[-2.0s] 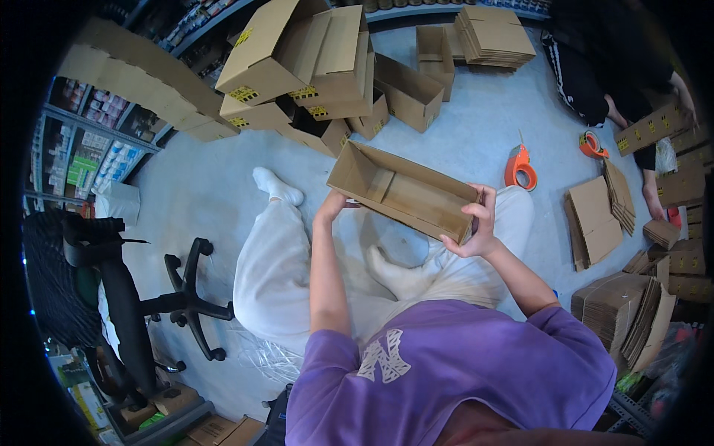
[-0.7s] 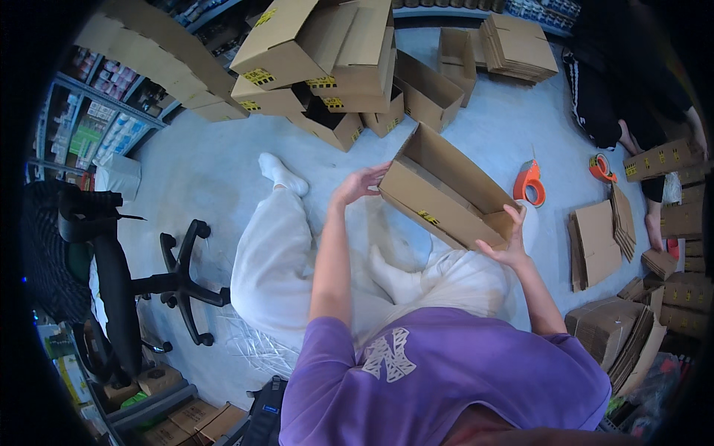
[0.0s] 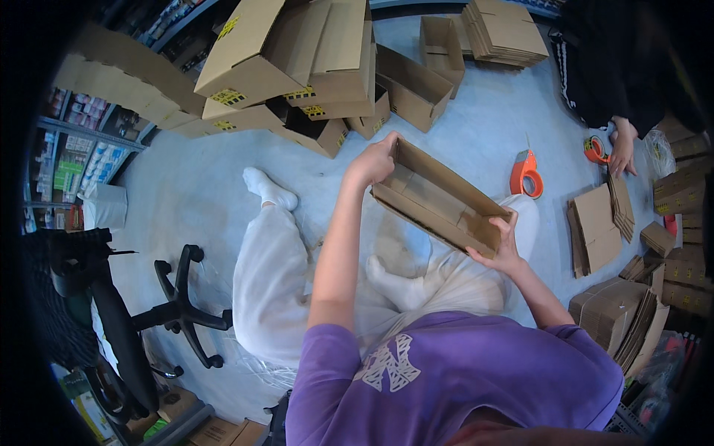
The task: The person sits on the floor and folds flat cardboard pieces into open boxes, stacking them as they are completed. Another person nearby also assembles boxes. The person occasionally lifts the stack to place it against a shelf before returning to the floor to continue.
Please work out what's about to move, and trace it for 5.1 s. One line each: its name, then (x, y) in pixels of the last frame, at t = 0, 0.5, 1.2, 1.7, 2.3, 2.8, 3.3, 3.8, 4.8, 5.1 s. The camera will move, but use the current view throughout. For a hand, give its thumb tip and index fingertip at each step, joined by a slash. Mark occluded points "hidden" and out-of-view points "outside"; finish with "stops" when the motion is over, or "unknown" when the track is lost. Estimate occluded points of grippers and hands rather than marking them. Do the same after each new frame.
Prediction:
open cardboard box with yellow tape: (442, 197) (379, 181) (394, 184) (394, 240) (383, 239) (398, 233) (400, 241) (400, 250) (419, 226) (434, 215)
open cardboard box with yellow tape: (418, 227) (372, 219) (387, 222) (391, 239) (386, 235) (395, 238) (400, 240) (401, 245) (414, 236) (402, 236)
open cardboard box with yellow tape: (413, 88) (413, 88) (499, 87) (441, 171) (424, 177) (437, 137) (439, 182) (450, 190) (447, 188) (429, 192)
left hand: (385, 161)/(399, 136) (320, 167)/(319, 138) (330, 167)/(331, 145) (354, 158)/(364, 149) (344, 156)/(356, 154) (357, 167)/(361, 153) (360, 192)/(367, 165) (360, 174)/(368, 150) (371, 137)/(390, 119) (347, 139)/(376, 113)
right hand: (471, 248)/(490, 219) (433, 170)/(471, 123) (538, 143)/(562, 112) (505, 197)/(546, 146) (469, 229)/(525, 194) (488, 206)/(510, 177) (482, 243)/(522, 209) (496, 252)/(525, 216) (496, 237)/(518, 179) (433, 94)/(431, 65)

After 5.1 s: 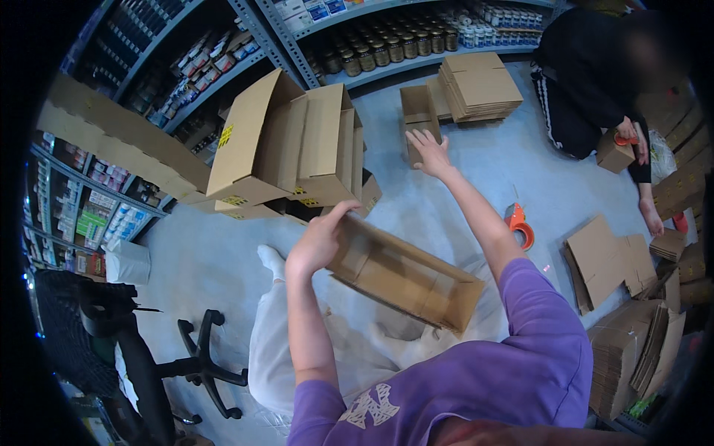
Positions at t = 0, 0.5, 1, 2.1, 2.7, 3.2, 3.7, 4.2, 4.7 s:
open cardboard box with yellow tape: (385, 303) (354, 310) (349, 323) (348, 342) stops
open cardboard box with yellow tape: (382, 309) (352, 313) (355, 322) (361, 337) stops
open cardboard box with yellow tape: (402, 273) (357, 273) (361, 272) (364, 284) (382, 299) stops
open cardboard box with yellow tape: (421, 120) (426, 181) (440, 135) (341, 229) (355, 274) (357, 271) (378, 251) (386, 255) (327, 313)
left hand: (334, 231)/(356, 205) (290, 236)/(284, 204) (291, 264)/(293, 233) (304, 263)/(302, 235) (282, 244)/(270, 179) (312, 257)/(299, 170) (336, 260)/(309, 212) (332, 261)/(321, 220) (304, 269)/(292, 183)
right hand: (420, 166)/(414, 138) (432, 224)/(478, 188) (499, 180)/(504, 155) (434, 268)/(461, 223) (472, 290)/(490, 222) (474, 296)/(495, 238) (424, 306)/(450, 231) (362, 261)/(318, 217) (433, 339)/(479, 235)

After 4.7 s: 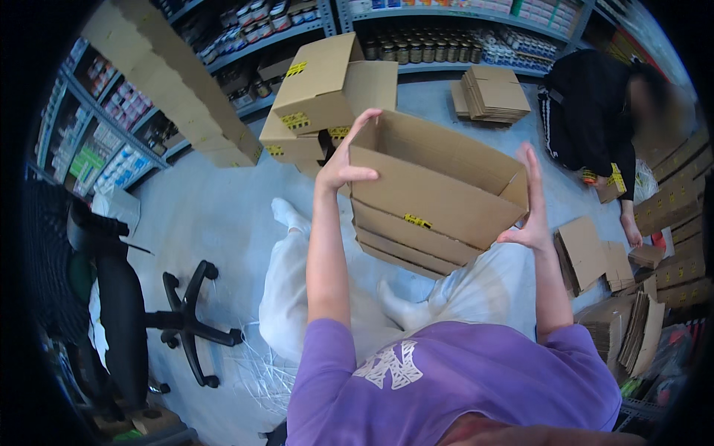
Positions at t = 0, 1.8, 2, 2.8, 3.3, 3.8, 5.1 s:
open cardboard box with yellow tape: (435, 182) (452, 211) (435, 224) (388, 202) (385, 204) (412, 214) (412, 214)
open cardboard box with yellow tape: (317, 83) (512, 57) (465, 119) (432, 133) (435, 140) (416, 139) (412, 149)
open cardboard box with yellow tape: (290, 139) (290, 139) (290, 139) (290, 139) (290, 139) hidden (289, 116)
left hand: (376, 181)/(374, 114) (378, 113)/(310, 63) (477, 232)/(475, 214) (475, 243)/(463, 229) (471, 248)/(467, 244) (331, 111)/(338, 40) (257, 137)/(263, 140)
right hand: (488, 240)/(528, 153) (612, 83)/(596, 52) (565, 99)/(548, 87) (509, 135)/(543, 99) (488, 173)/(531, 125) (470, 206)/(518, 137) (592, 170)/(578, 142)

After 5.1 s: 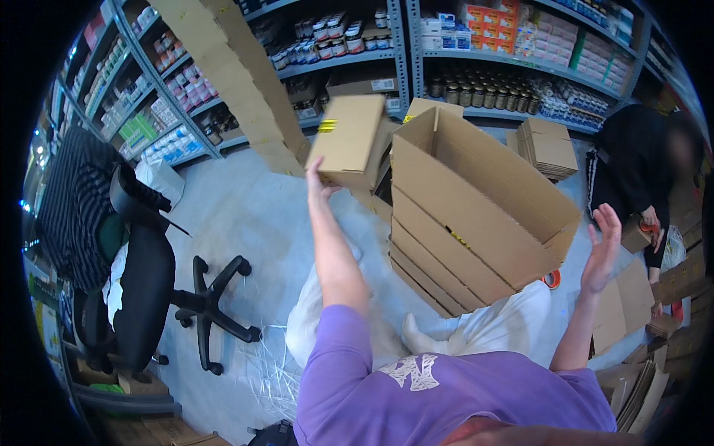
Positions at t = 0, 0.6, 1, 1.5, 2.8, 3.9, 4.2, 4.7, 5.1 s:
open cardboard box with yellow tape: (424, 285) (424, 285) (424, 285) (424, 285) (424, 285) (427, 272) (429, 271) stops
open cardboard box with yellow tape: (418, 295) (418, 295) (418, 295) (418, 295) (418, 295) (420, 281) (428, 279) (439, 276) (439, 276)
open cardboard box with yellow tape: (441, 248) (441, 248) (441, 248) (441, 248) (441, 248) (435, 245) (426, 246) (416, 248) (416, 248)
open cardboard box with yellow tape: (474, 201) (474, 201) (467, 213) (464, 216) (435, 227) (442, 229) (423, 224) (402, 218) (402, 218)
open cardboard box with yellow tape: (350, 139) (518, 67) (544, 111) (508, 114) (510, 146) (495, 169) (354, 189) (388, 124) (388, 124)
open cardboard box with yellow tape: (433, 108) (433, 108) (433, 108) (433, 108) (433, 108) (433, 108) (433, 108) (444, 127) (516, 205)
left hand: (318, 154)/(321, 157) (592, 223)/(569, 114) (531, 245)/(542, 230) (532, 239)/(540, 227) (515, 267)/(499, 244) (371, 104)/(385, 75) (275, 118)/(301, 87) (238, 151)/(237, 69) (389, 96)/(364, 24)
right hand: (623, 235)/(614, 206) (685, 109)/(652, 46) (637, 105)/(624, 88) (591, 98)/(607, 52) (583, 176)/(618, 118) (552, 249)/(595, 179) (450, 272)/(473, 155) (442, 160)/(446, 165) (515, 236)/(520, 234)

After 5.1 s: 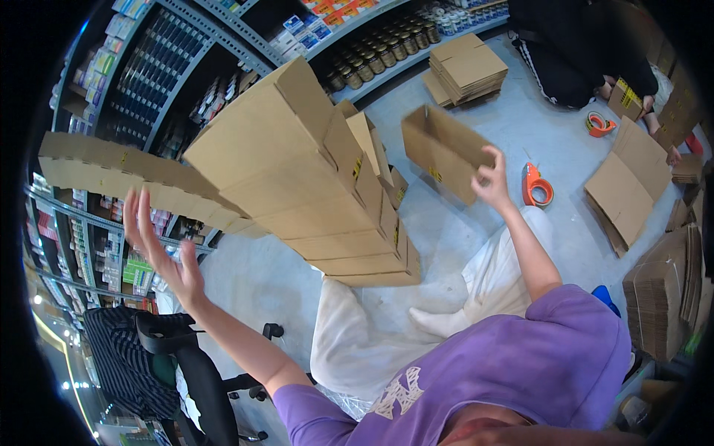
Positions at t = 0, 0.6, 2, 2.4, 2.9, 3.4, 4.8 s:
open cardboard box with yellow tape: (357, 264) (372, 261) (365, 343) stops
open cardboard box with yellow tape: (366, 279) (384, 291) (371, 353) stops
open cardboard box with yellow tape: (346, 245) (360, 228) (344, 353) stops
open cardboard box with yellow tape: (329, 221) (346, 193) (347, 309) stops
open cardboard box with yellow tape: (307, 190) (333, 156) (320, 299) stops
open cardboard box with yellow tape: (268, 134) (321, 110) (261, 268) (272, 266) (251, 267) (245, 305) (287, 221)
open cardboard box with yellow tape: (448, 154) (445, 177) (164, 144) (178, 140) (195, 106) (203, 136) (218, 73)
left hand: (198, 227)/(157, 180) (314, 99)/(307, 92) (293, 252)/(271, 233) (296, 245)/(271, 229) (302, 236)/(276, 228) (283, 272)/(197, 266) (233, 230)/(198, 230)
right hand: (470, 181)/(474, 177) (461, 213)/(491, 180) unknown

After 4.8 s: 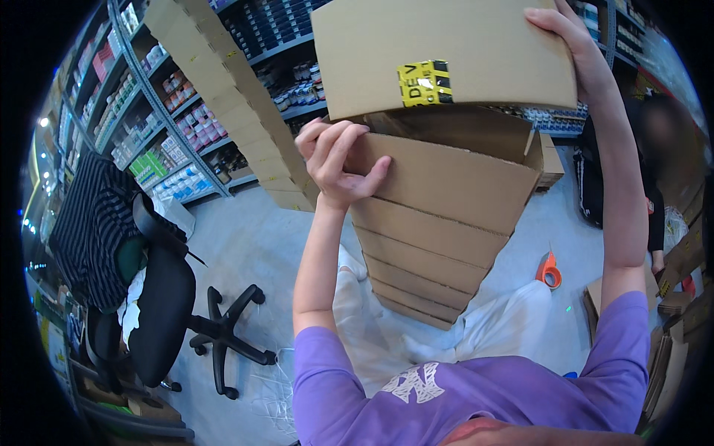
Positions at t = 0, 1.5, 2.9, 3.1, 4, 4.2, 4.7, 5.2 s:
open cardboard box with yellow tape: (414, 302) (414, 302) (414, 302) (414, 302) (479, 294) (460, 306) (448, 278) (443, 286)
open cardboard box with yellow tape: (413, 316) (413, 316) (413, 316) (413, 316) (483, 301) (465, 310) (453, 281) (443, 300)
open cardboard box with yellow tape: (416, 285) (416, 285) (416, 285) (416, 285) (487, 284) (459, 298) (445, 270) (444, 265)
open cardboard box with yellow tape: (419, 262) (419, 262) (419, 262) (419, 262) (464, 280) (443, 292) (424, 261) (432, 244)
open cardboard box with yellow tape: (426, 230) (426, 230) (426, 230) (426, 230) (441, 266) (443, 271) (417, 231) (423, 214)
open cardboard box with yellow tape: (435, 173) (427, 187) (398, 195) (431, 209) (429, 231) (429, 233) (380, 185) (420, 157)
open cardboard box with yellow tape: (444, 54) (430, 68) (437, 100) (441, 102) (442, 98) (277, 158) (249, 105) (416, 69)
left hand: (387, 152)/(365, 131) (355, 161)/(347, 129) (482, 219)/(455, 207) (289, 113)/(244, 73) (311, 89)/(275, 57) (266, 147)/(217, 121) (208, 150)/(177, 118) (366, 5)/outside
right hand: (538, 15)/outside (485, 55)/outside (486, 129)/(533, 12) (501, 149)/(540, 33) (498, 196)/(560, 84) (527, 253)/(611, 146) (480, 308)/(510, 221) (495, 270)/(534, 218)

